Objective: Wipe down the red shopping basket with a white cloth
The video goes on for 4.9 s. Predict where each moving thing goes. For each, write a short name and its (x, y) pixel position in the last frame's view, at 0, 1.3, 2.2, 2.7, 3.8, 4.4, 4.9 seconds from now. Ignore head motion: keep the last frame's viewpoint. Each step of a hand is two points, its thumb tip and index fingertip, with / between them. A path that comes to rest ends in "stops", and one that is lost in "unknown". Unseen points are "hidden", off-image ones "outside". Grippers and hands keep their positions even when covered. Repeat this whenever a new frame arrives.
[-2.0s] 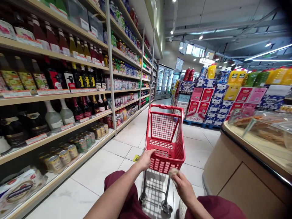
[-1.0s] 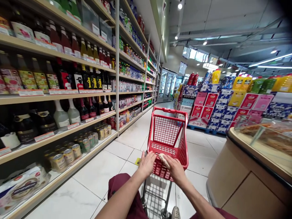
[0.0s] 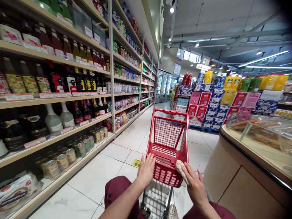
white cloth: (181, 168) (165, 160) (158, 161) (164, 160) (189, 165) (193, 172) (173, 153)
left hand: (150, 168)/(155, 158) (161, 167)/(164, 163) (149, 171)/(154, 157) (150, 174)/(154, 157) (164, 173)/(165, 168) (161, 162)/(166, 150) (148, 160)/(153, 145)
right hand: (186, 177)/(176, 166) (169, 162)/(167, 156) (164, 168)/(158, 162) (168, 169)/(162, 161) (197, 176)/(187, 166) (201, 189)/(192, 173) (184, 168)/(174, 155)

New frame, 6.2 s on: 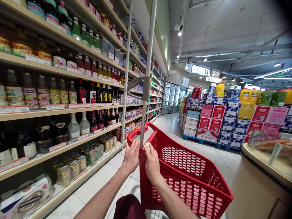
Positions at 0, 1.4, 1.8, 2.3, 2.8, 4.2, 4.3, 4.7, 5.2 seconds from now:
red shopping basket cart: (180, 173) (181, 168) (181, 169) (180, 168) (181, 170) (183, 169) (183, 168) (181, 165) (180, 165)
white cloth: (147, 147) (227, 186) (217, 196) (193, 180) (183, 194) (174, 175) (178, 174) (189, 169) (209, 197)
left hand: (134, 155)/(140, 143) (161, 171)/(165, 157) (160, 172)/(165, 157) (155, 166)/(160, 151) (140, 157)/(146, 143) (147, 156)/(153, 146) (156, 162)/(162, 152) (160, 165)/(164, 154) (159, 168)/(166, 156)
right hand: (151, 157)/(145, 147) (230, 201)/(219, 184) (222, 213)/(211, 198) (200, 199)/(190, 186) (185, 196)/(175, 187) (179, 178)/(169, 168) (183, 181)/(174, 171) (196, 186)/(187, 174) (217, 204)/(204, 191)

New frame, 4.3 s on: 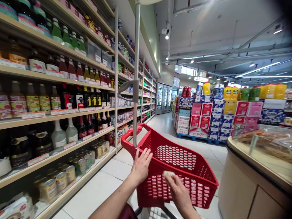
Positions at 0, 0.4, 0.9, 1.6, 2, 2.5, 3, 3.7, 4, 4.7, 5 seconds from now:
white cloth: (168, 175) (178, 168) (198, 194) (203, 173) (195, 174) (188, 174) (176, 175) (163, 161) (168, 166) (200, 173) (179, 167)
left hand: (145, 165)/(151, 154) (149, 168)/(154, 156) (149, 171)/(156, 158) (150, 172)/(155, 158) (152, 178)/(155, 160) (154, 183)/(155, 163) (144, 174)/(148, 157) (153, 170)/(156, 160) (151, 172)/(155, 158) (148, 174)/(155, 159) (151, 175)/(155, 159)
right hand: (173, 182)/(164, 172) (186, 185)/(177, 174) (206, 200)/(193, 188) (204, 180)/(200, 170) (195, 181)/(190, 171) (193, 185)/(186, 174) (185, 181)/(179, 174) (171, 168)/(165, 157) (170, 174)/(166, 161) (204, 186)/(195, 173) (186, 180)/(179, 169)

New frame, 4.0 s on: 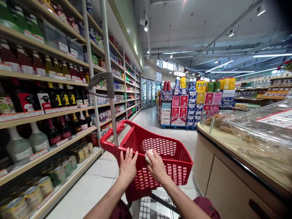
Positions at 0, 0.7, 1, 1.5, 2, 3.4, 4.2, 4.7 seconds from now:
red shopping basket cart: (151, 159) (151, 161) (152, 160) (154, 162) (149, 165) (154, 163) (153, 158) (155, 160)
white cloth: (149, 157) (175, 157) (159, 155) (145, 153) (116, 121) (140, 159) (157, 154) (160, 160)
left hand: (134, 165)/(137, 152) (131, 167)/(137, 152) (133, 169)/(136, 153) (132, 171)/(135, 154) (107, 159)/(113, 146) (123, 163)/(128, 148) (127, 162)/(131, 148) (137, 171)/(138, 154)
right hand: (151, 163)/(147, 153) (178, 166)/(172, 158) (164, 165)/(159, 157) (147, 161)/(143, 156) (119, 126)/(110, 120) (145, 162)/(139, 160) (161, 160)/(155, 153) (161, 164)/(157, 158)

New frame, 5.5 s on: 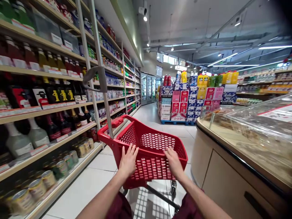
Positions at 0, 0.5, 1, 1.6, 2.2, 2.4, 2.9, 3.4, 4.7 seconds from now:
white cloth: (167, 151) (179, 157) (183, 156) (160, 152) (162, 151) (169, 156) (169, 154) (158, 152) (119, 141)
right hand: (171, 158)/(164, 152) (179, 162)/(173, 154) (180, 160)/(175, 154) (167, 161)/(160, 151) (165, 155)/(160, 147) (172, 158)/(167, 153) (174, 164)/(167, 154) (169, 163)/(159, 153) (124, 154)/(116, 148)

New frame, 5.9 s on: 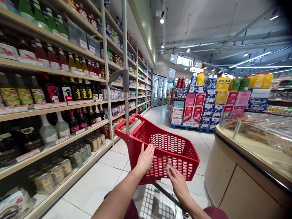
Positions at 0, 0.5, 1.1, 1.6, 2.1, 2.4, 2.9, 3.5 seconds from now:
white cloth: (169, 167) (186, 156) (191, 169) (169, 154) (155, 160) (148, 160) (129, 140) (125, 146)
left hand: (151, 160)/(155, 148) (159, 162)/(163, 149) (153, 162)/(157, 148) (148, 164)/(152, 151) (135, 165)/(141, 152) (129, 164)/(133, 149) (119, 161)/(124, 146) (116, 155)/(119, 141)
right hand: (174, 171)/(165, 163) (192, 174)/(186, 164) (196, 178)/(188, 169) (175, 168)/(168, 160) (160, 165)/(153, 159) (152, 162)/(145, 157) (134, 153)/(129, 147) (128, 151)/(122, 147)

